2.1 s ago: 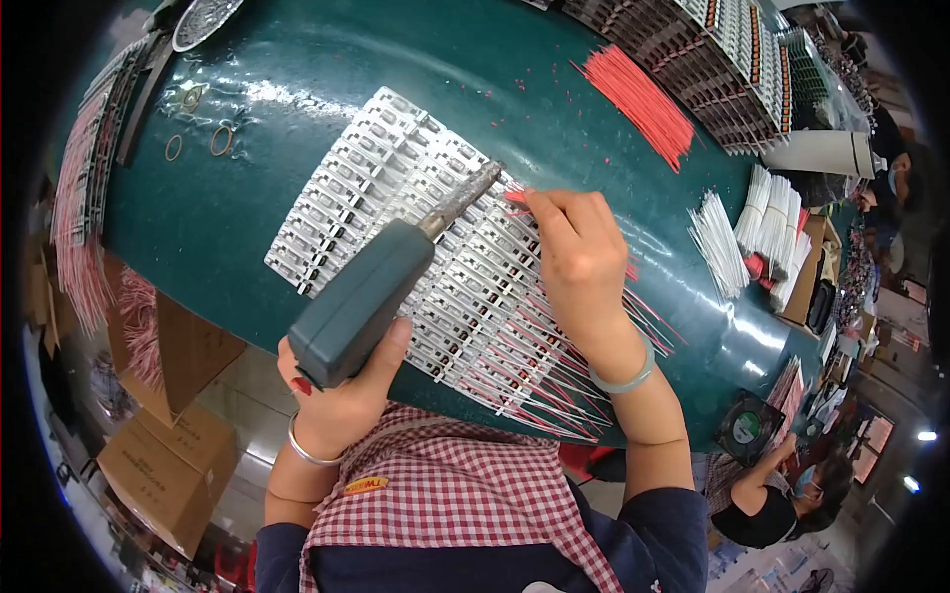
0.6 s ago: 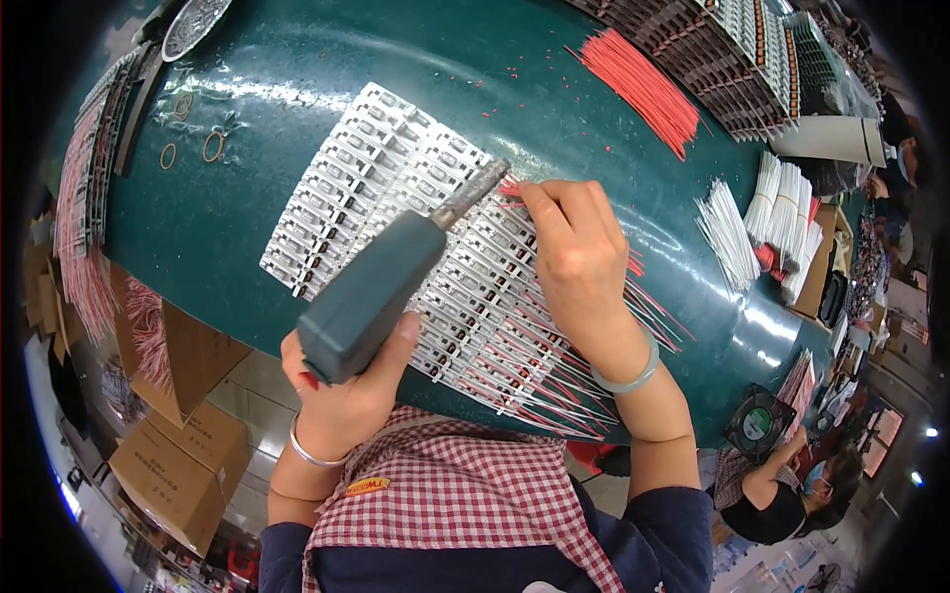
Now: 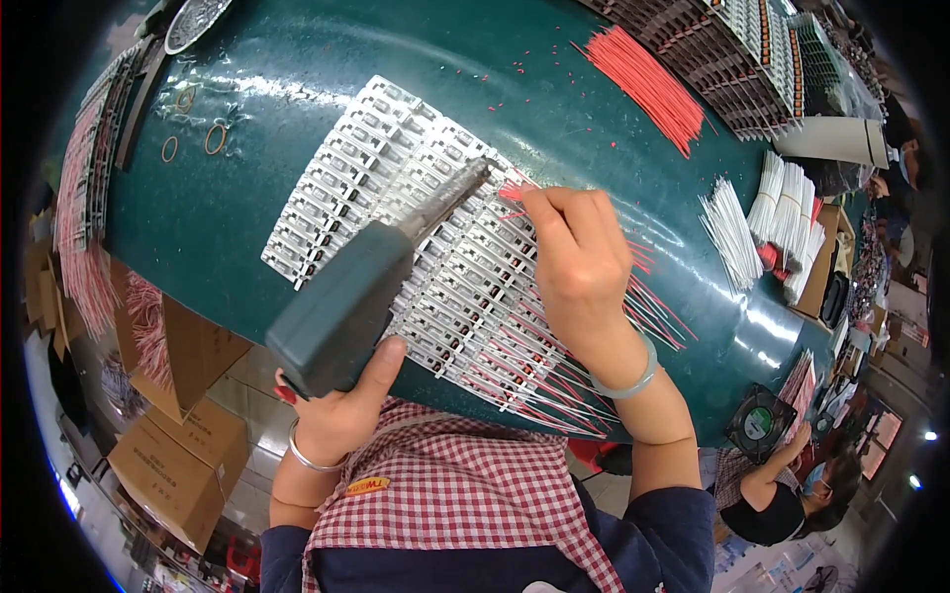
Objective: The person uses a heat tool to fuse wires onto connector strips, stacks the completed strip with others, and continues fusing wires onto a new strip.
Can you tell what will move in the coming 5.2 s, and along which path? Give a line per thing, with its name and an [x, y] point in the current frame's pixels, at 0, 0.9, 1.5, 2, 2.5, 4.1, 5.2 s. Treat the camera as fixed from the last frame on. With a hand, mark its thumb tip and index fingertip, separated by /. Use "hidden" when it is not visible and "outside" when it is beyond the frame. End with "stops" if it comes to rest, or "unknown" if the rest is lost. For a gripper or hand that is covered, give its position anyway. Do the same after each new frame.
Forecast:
dark green soldering gun: [364, 279] [393, 288] [382, 295] [388, 302] [383, 307] [361, 330] [365, 335]
small bunch of red wires: [512, 193] [505, 198] [506, 199] [497, 209] [495, 211] [481, 219] [475, 234]
left hand: [387, 341]/[357, 289] [410, 334]/[395, 313] [404, 344]/[386, 320] [401, 347]/[389, 326] [399, 352]/[386, 332] [382, 372]/[367, 350] [383, 377]/[369, 356]
right hand: [541, 228]/[539, 192] [541, 225]/[525, 194] [542, 224]/[529, 198] [529, 234]/[519, 207] [529, 233]/[516, 205] [519, 247]/[502, 215] [510, 261]/[494, 232]

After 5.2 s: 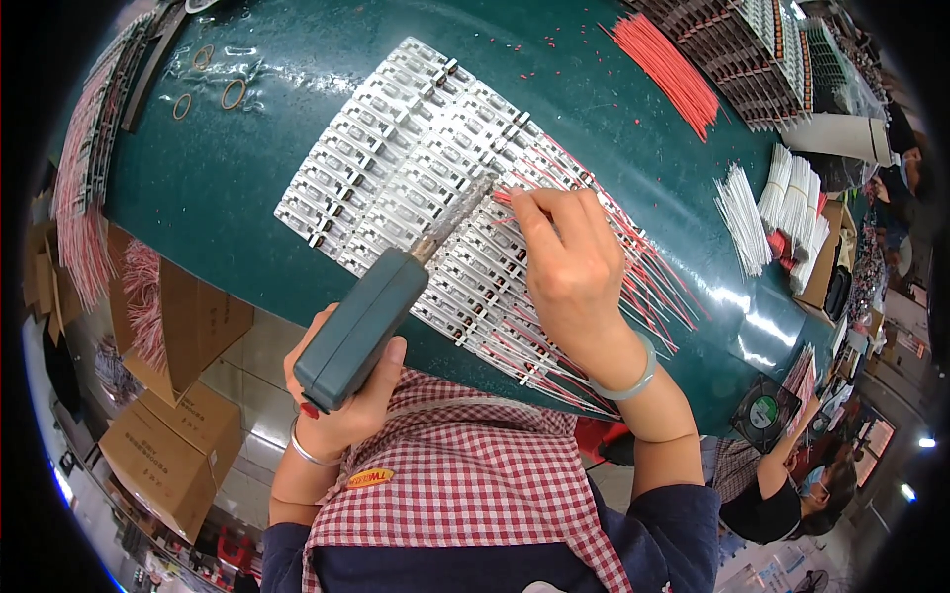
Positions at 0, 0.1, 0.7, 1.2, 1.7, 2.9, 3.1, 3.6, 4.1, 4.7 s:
dark green soldering gun: [380, 299] [373, 302] [373, 313] [383, 310] [361, 321] [361, 331] [360, 334] [370, 333] [355, 343] [360, 348]
small bunch of red wires: [502, 197] [501, 196] [491, 211] [491, 209] [492, 207] [482, 219] [485, 227] [472, 238] [471, 238] [463, 249]
left hand: [397, 346]/[384, 322] [395, 346]/[378, 323] [388, 358]/[373, 335] [392, 355]/[380, 331] [383, 362]/[366, 339] [379, 374]/[366, 352] [379, 377]/[367, 355] [379, 377]/[367, 354] [374, 384]/[361, 358] [371, 389]/[358, 365]
right hand: [536, 227]/[523, 194] [536, 227]/[523, 194] [520, 251]/[516, 211] unknown

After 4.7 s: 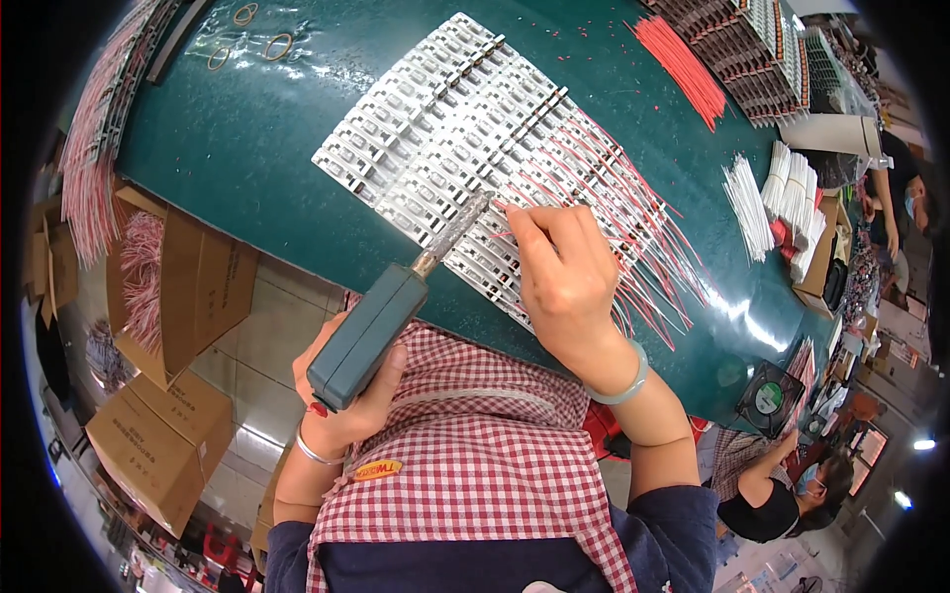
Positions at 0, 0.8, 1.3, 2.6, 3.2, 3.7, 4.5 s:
dark green soldering gun: [386, 308] [389, 307] [373, 316] [359, 324] [370, 325] [375, 324] [337, 314]
small bunch of red wires: [502, 208] [503, 204] [501, 214] [503, 199] [484, 224] [483, 224] hidden
left hand: [394, 353]/[382, 325] [396, 354]/[384, 326] [388, 360]/[375, 336] [383, 363]/[365, 341] [384, 367]/[371, 348] [384, 370]/[371, 350] [366, 357]/[351, 333]
right hand: [524, 239]/[520, 211] [527, 232]/[518, 210] [522, 248]/[519, 219] [517, 253]/[505, 212] [501, 240]/[493, 230] [500, 241]/[492, 228] [664, 75]/[669, 67]

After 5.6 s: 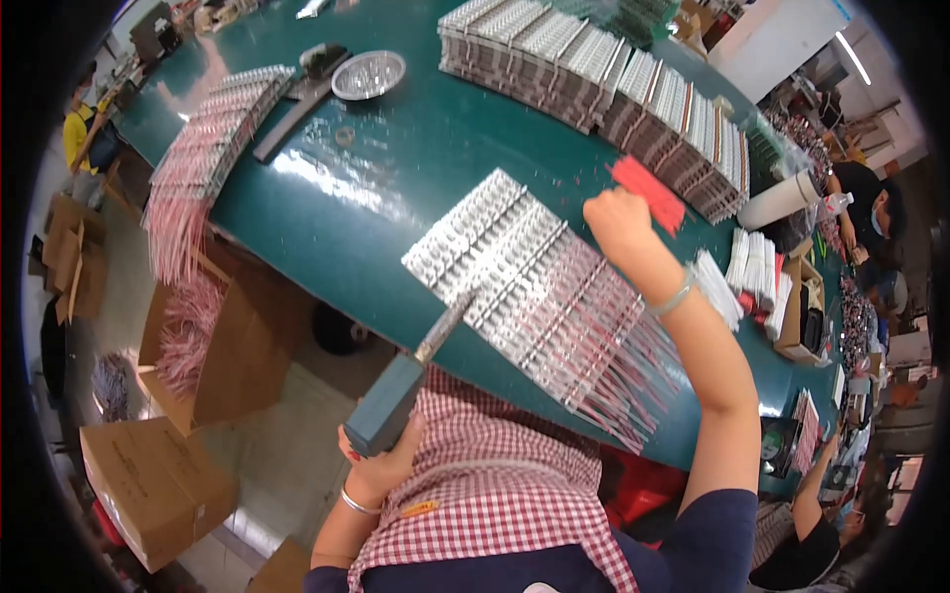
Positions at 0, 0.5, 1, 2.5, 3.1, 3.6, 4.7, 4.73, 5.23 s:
dark green soldering gun: [399, 381] [389, 383] [419, 395] [417, 406] [396, 406] [411, 293] [475, 241] [475, 241] [460, 247]
small bunch of red wires: hidden [518, 323] [504, 332] [496, 340] [498, 336] [541, 247] [539, 211] stops
left hand: [419, 419]/[405, 402] [406, 425]/[390, 390] [427, 427]/[418, 409] [420, 439]/[413, 419] [414, 436]/[406, 416] [431, 344]/[415, 297] [477, 269]/[471, 256] [477, 269]/[471, 257] [469, 279]/[458, 264]
right hand: [605, 221]/[603, 222] [537, 331]/[533, 323] [524, 348]/[516, 330] [517, 354]/[509, 338] [512, 353]/[510, 334] [561, 270]/[554, 253] [558, 230]/[549, 209] stops

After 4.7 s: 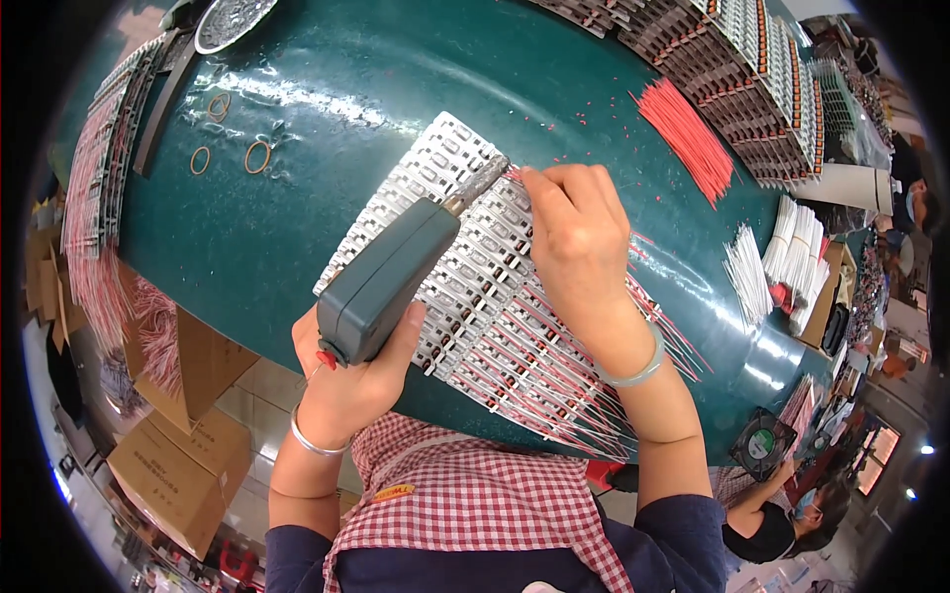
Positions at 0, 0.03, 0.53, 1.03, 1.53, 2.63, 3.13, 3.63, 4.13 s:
dark green soldering gun: [407, 258] [406, 258] [384, 270] [392, 274] [378, 278] [382, 290] [359, 303] [371, 306] [345, 315]
small bunch of red wires: [517, 175] [516, 175] [515, 178] [505, 185] [504, 185] [494, 197] [493, 204] stops
left hand: [414, 306]/[402, 289] [414, 307]/[402, 290] [403, 323]/[385, 300] [404, 323]/[391, 307] [397, 329]/[381, 307] [394, 341]/[378, 323] [383, 354]/[362, 330] [386, 352]/[371, 337] [373, 365]/[354, 341]
right hand: [547, 204]/[532, 174] [547, 204]/[532, 174] [546, 204]/[534, 179] [532, 212]/[523, 187] [533, 213]/[521, 188] [523, 224]/[511, 204] [516, 223]/[508, 210] [507, 225]/[501, 215] [508, 230]/[502, 217]

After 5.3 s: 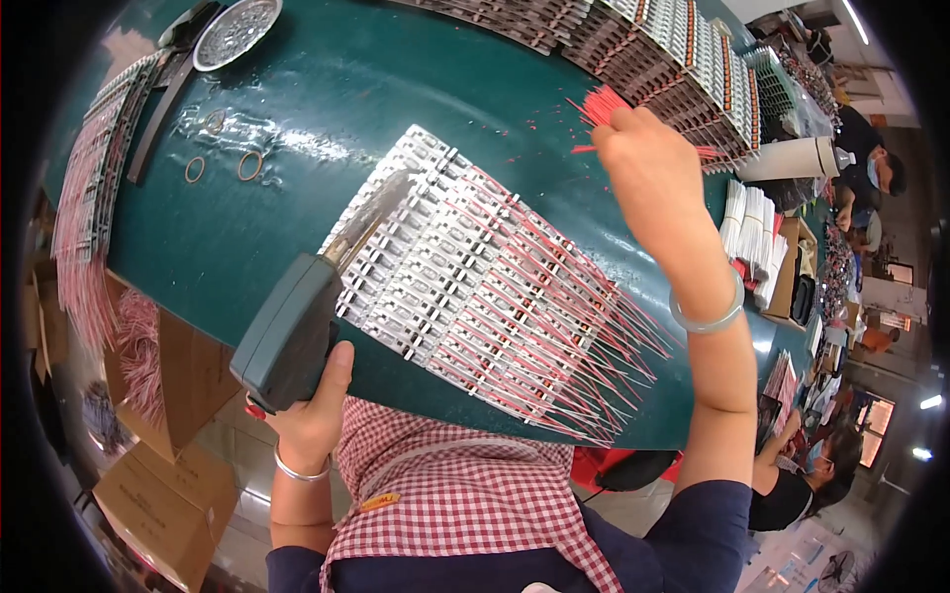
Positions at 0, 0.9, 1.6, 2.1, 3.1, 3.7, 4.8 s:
dark green soldering gun: [304, 299] [336, 312] [345, 310] [345, 308] [328, 319] [345, 322] [329, 339]
small bunch of red wires: [585, 148] [438, 224] [436, 222] [436, 222] [439, 222] [430, 233] [421, 244]
left hand: [333, 345]/[309, 316] [353, 355]/[335, 332] [359, 351]/[344, 333] [359, 351]/[345, 333] [351, 362]/[332, 339] [355, 362]/[340, 344] [347, 376]/[331, 358]
right hand: [616, 158]/[610, 152] [467, 245]/[455, 221] [464, 244]/[454, 220] [462, 241]/[455, 222] [465, 243]/[456, 219] [456, 253]/[447, 230] [448, 264]/[436, 243]

